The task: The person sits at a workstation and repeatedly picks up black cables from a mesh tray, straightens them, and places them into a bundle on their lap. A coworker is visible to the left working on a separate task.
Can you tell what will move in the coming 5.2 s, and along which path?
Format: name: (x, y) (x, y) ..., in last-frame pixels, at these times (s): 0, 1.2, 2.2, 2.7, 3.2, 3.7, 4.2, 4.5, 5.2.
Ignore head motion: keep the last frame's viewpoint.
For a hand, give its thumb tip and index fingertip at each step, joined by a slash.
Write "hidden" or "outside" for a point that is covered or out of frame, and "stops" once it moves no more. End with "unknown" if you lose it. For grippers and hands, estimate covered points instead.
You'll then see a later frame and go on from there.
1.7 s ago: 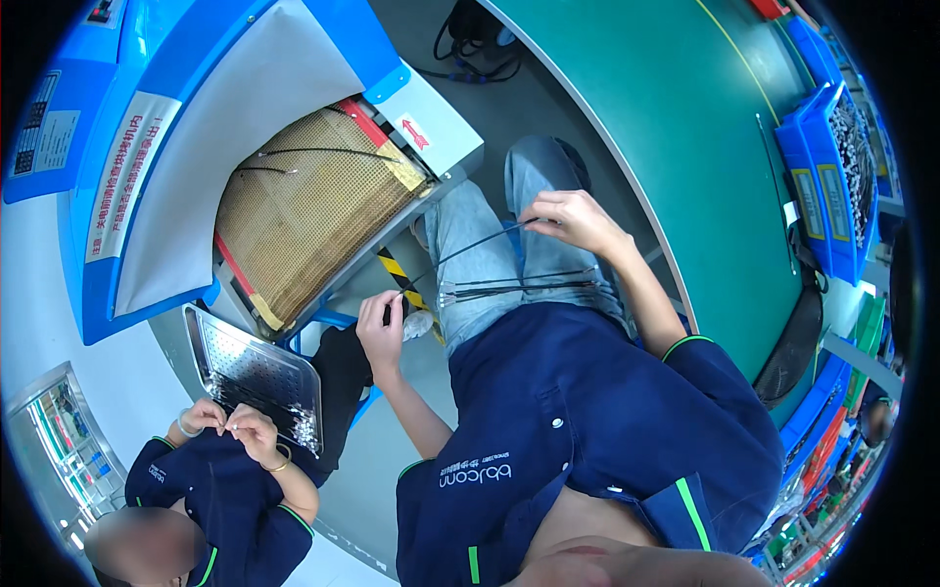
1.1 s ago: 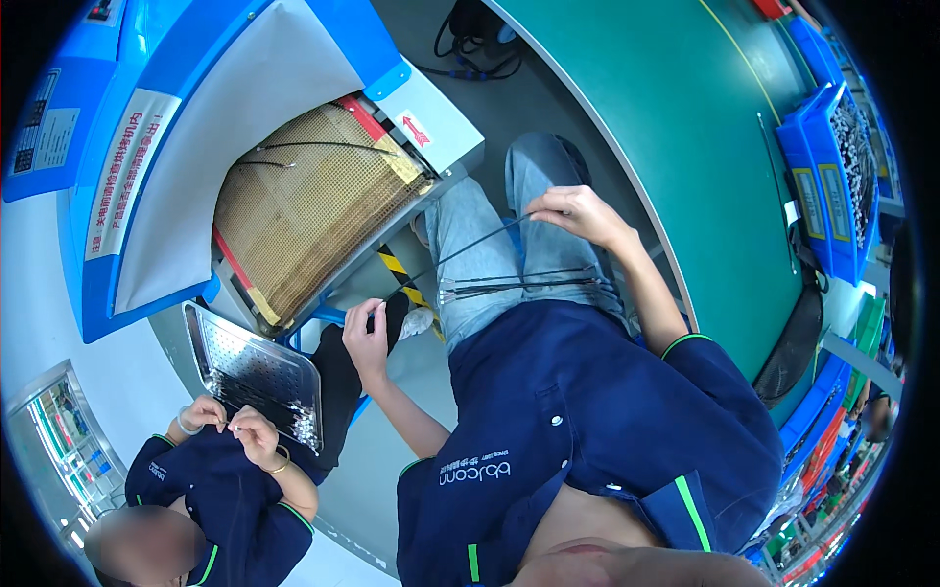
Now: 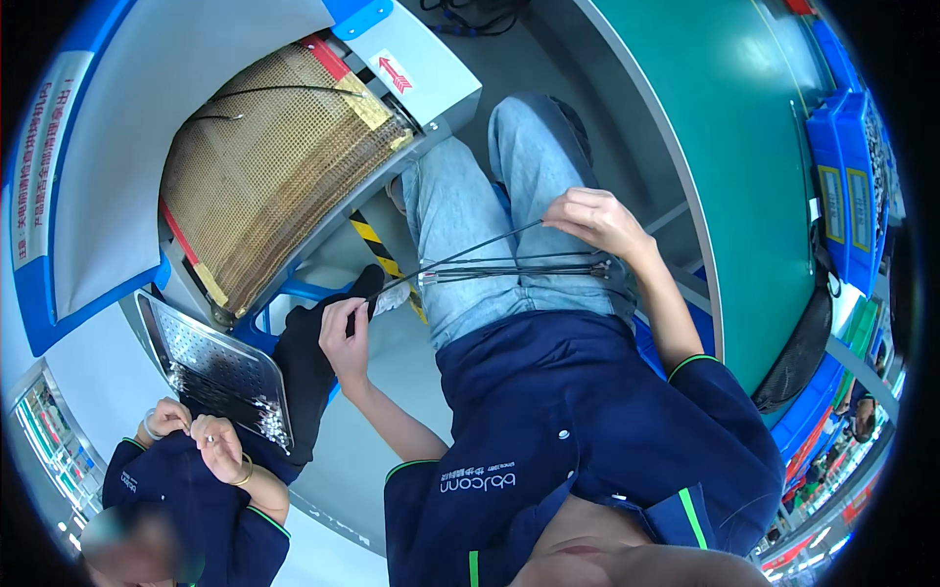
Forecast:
thin black cable with metal ends: (458, 254) (379, 171) (269, 91) stops
thin black cable with metal ends: hidden hidden (489, 259) (502, 244) (519, 229) (532, 229) (517, 232) (517, 236) (459, 224)
left hand: (361, 304)/(357, 301) (276, 202)/(273, 199) (406, 248)/(406, 231) (444, 263)/(445, 250) (467, 262)/(460, 251) (469, 261)/(464, 250) (461, 259)/(459, 252) (460, 260)/(459, 254) (361, 282)/(355, 279)
right hand: (550, 227)/(552, 218) (496, 182)/(502, 171) (516, 265)/(519, 256) (519, 247)/(518, 237) (509, 240)/(495, 229) (488, 258)/(483, 248) (489, 254)/(486, 244) (492, 252)/(490, 243) (544, 197)/(543, 189)

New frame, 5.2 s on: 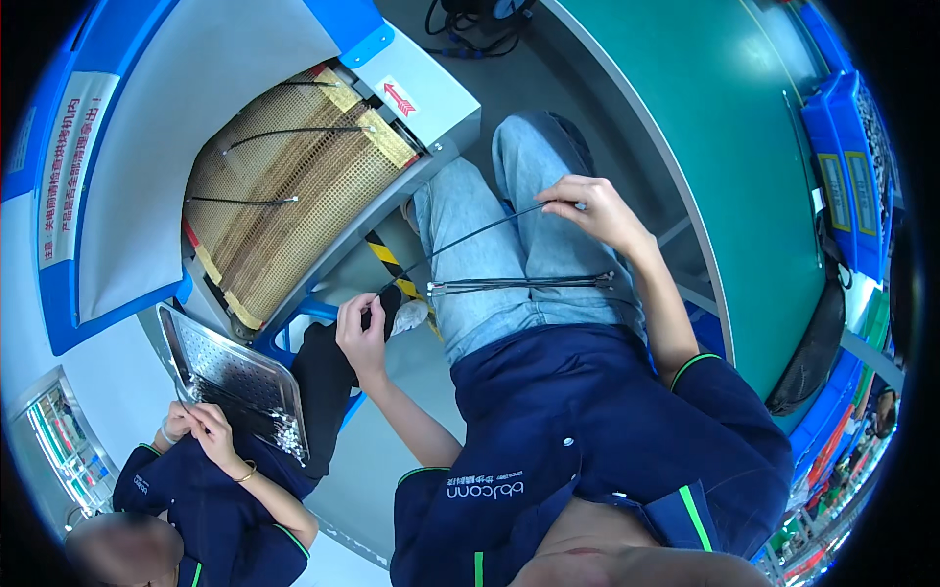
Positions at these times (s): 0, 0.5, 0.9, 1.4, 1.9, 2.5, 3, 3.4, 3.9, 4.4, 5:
thin black cable with metal ends: (463, 239) (461, 256) (464, 270) (339, 226) (262, 162) (316, 129) stops
thin black cable with metal ends: hidden hidden hidden hidden hidden hidden (536, 258) (555, 252) (559, 238) stops
left hand: (375, 300)/(369, 297) (367, 307)/(362, 304) (361, 303)/(357, 300) (288, 239)/(284, 235) (235, 180)/(226, 166) (444, 277)/(443, 262) (446, 286)/(448, 271) (475, 279)/(468, 274) stops
right hand: (545, 210)/(544, 202) (545, 225)/(544, 219) (545, 226)/(545, 217) (491, 196)/(493, 190) (386, 170)/(382, 151) (524, 284)/(523, 279) (532, 268)/(531, 259) (502, 272)/(498, 263) stops

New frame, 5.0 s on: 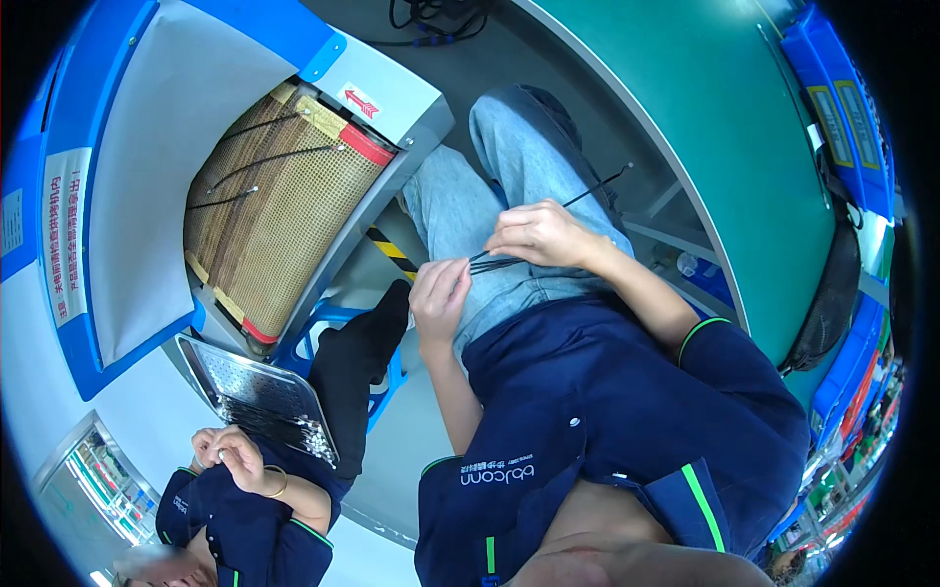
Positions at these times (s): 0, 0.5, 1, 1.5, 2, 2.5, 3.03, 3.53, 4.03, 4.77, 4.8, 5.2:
thin black cable with metal ends: (546, 216) (486, 230) (475, 232) (467, 240) (465, 250) (451, 262) (403, 232) (282, 199) (270, 186) stops
thin black cable with metal ends: hidden hidden hidden hidden hidden hidden hidden hidden hidden (504, 256) (504, 254) (533, 240)
left hand: (465, 266)/(463, 260) (407, 286)/(403, 282) (377, 304)/(374, 302) (370, 312)/(366, 311) (363, 320)/(359, 318) (357, 320)/(352, 318) (331, 283)/(326, 282) (246, 224)/(242, 220) (262, 252)/(228, 247) (440, 271)/(439, 257) (439, 272)/(439, 259) (470, 271)/(470, 262)
right hand: (497, 256)/(494, 248) (525, 217)/(521, 208) (543, 205)/(538, 195) (537, 196)/(531, 186) (540, 208)/(541, 198) (544, 213)/(541, 205) (521, 187)/(519, 177) (392, 174)/(385, 160) (467, 214)/(463, 203) (525, 259)/(522, 248) (526, 258)/(522, 247) (518, 258)/(514, 247)

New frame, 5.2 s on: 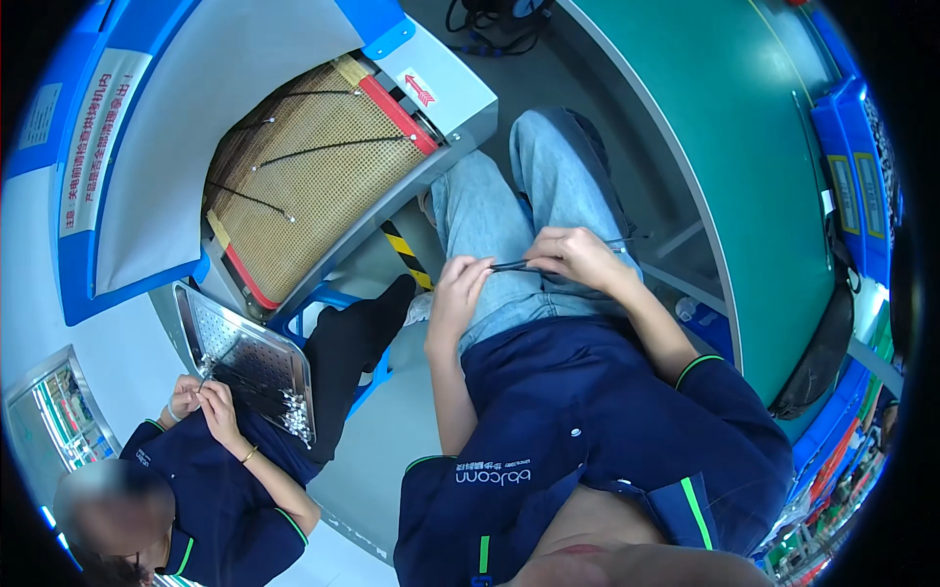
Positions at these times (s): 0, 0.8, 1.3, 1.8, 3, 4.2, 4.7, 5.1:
thin black cable with metal ends: (552, 254) (562, 240) (559, 243) (563, 242) (567, 243) (507, 245) (516, 235) (505, 246)
left hand: (486, 273)/(487, 264) (508, 282)/(508, 277) (505, 278)/(500, 270) (502, 268)/(498, 256) (492, 270)/(489, 261) (419, 282)/(416, 277) (405, 286)/(398, 283) (388, 291)/(386, 287)
right hand: (536, 268)/(533, 257) (522, 273)/(512, 266) (518, 277)/(513, 269) (514, 270)/(512, 259) (517, 268)/(512, 256) (559, 236)/(559, 228) (583, 214)/(582, 206) (586, 226)/(582, 215)

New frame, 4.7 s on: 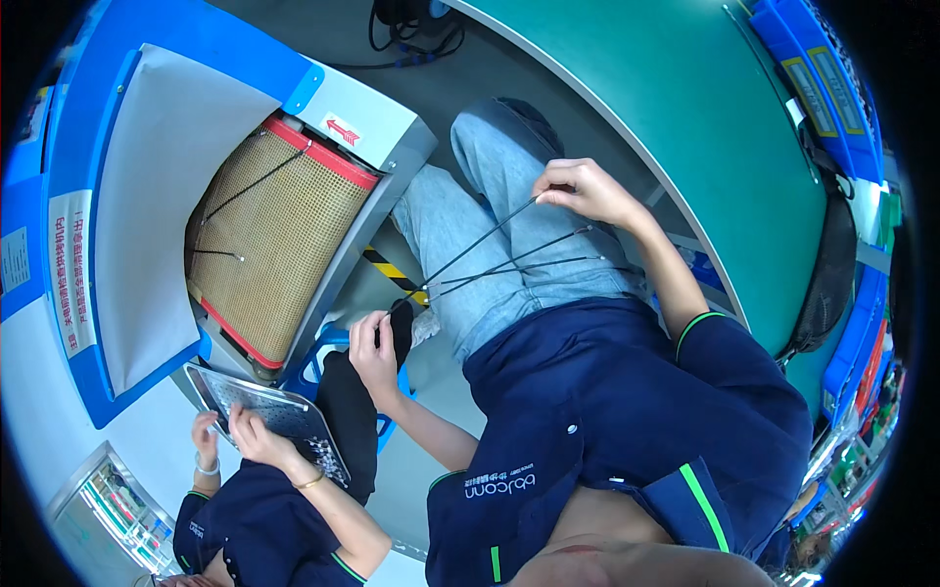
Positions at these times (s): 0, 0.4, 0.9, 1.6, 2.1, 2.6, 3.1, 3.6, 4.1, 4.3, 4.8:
thin black cable with metal ends: (473, 245) (466, 259) (474, 273) (477, 289) (355, 274) (253, 224) (265, 198) stops
thin black cable with metal ends: hidden hidden hidden hidden hidden hidden hidden (507, 259) (525, 231) (530, 229) (532, 228)
left hand: (389, 318)/(381, 317) (372, 328)/(369, 325) (352, 347)/(349, 345) (346, 356)/(343, 354) (299, 299)/(294, 295) (238, 234)/(234, 231) (306, 273)/(302, 263) (437, 292)/(431, 278) (458, 285)/(459, 280) (461, 285)/(465, 280) (479, 278)/(469, 270)
right hand: (539, 203)/(535, 194) (542, 215)/(535, 205) (549, 229)/(546, 220) (557, 245)/(561, 235) (489, 216)/(488, 207) (365, 192)/(364, 180) (491, 259)/(489, 246) (515, 260)/(514, 254) (501, 259)/(496, 252) (508, 252)/(503, 245) (490, 274)/(485, 266)

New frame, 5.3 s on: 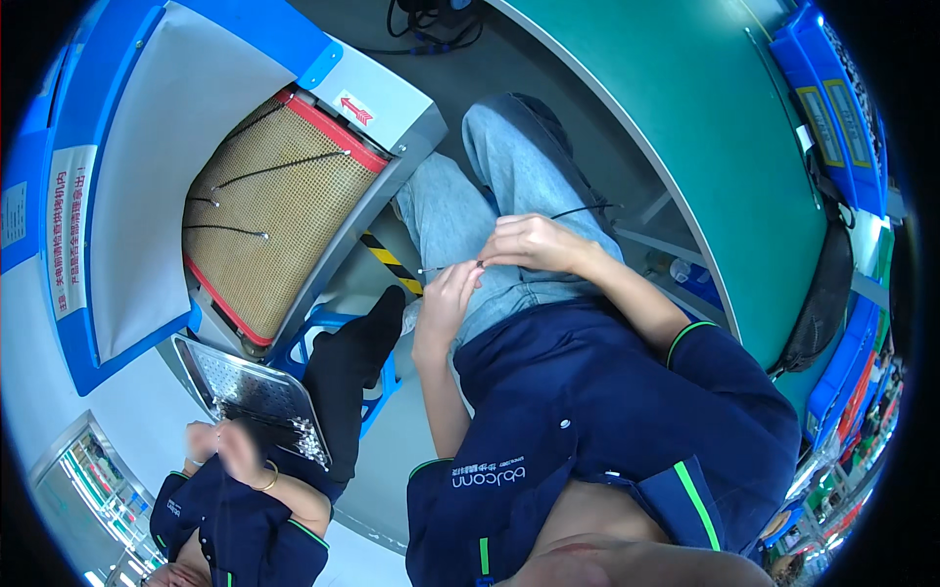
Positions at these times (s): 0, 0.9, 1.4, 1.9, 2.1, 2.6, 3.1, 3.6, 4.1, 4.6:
thin black cable with metal ends: (536, 225) (528, 229) (464, 232) (456, 242) (456, 248) (459, 253) (455, 251) (400, 223) (296, 176) (301, 173)
left hand: (481, 275)/(477, 270) (468, 271)/(463, 265) (392, 295)/(386, 294) (378, 305)/(374, 304) (375, 308)/(370, 306) (367, 311)/(363, 308) (360, 308)/(356, 306) (310, 271)/(303, 267) (241, 203)/(237, 199) (367, 251)/(366, 235)
right hand: (492, 269)/(488, 259) (492, 263)/(482, 255) (541, 203)/(537, 193) (545, 204)/(544, 195) (544, 208)/(547, 202) (547, 219)/(547, 214) (544, 216)/(545, 211) (509, 195)/(511, 188) (382, 176)/(379, 162) (507, 265)/(504, 253)

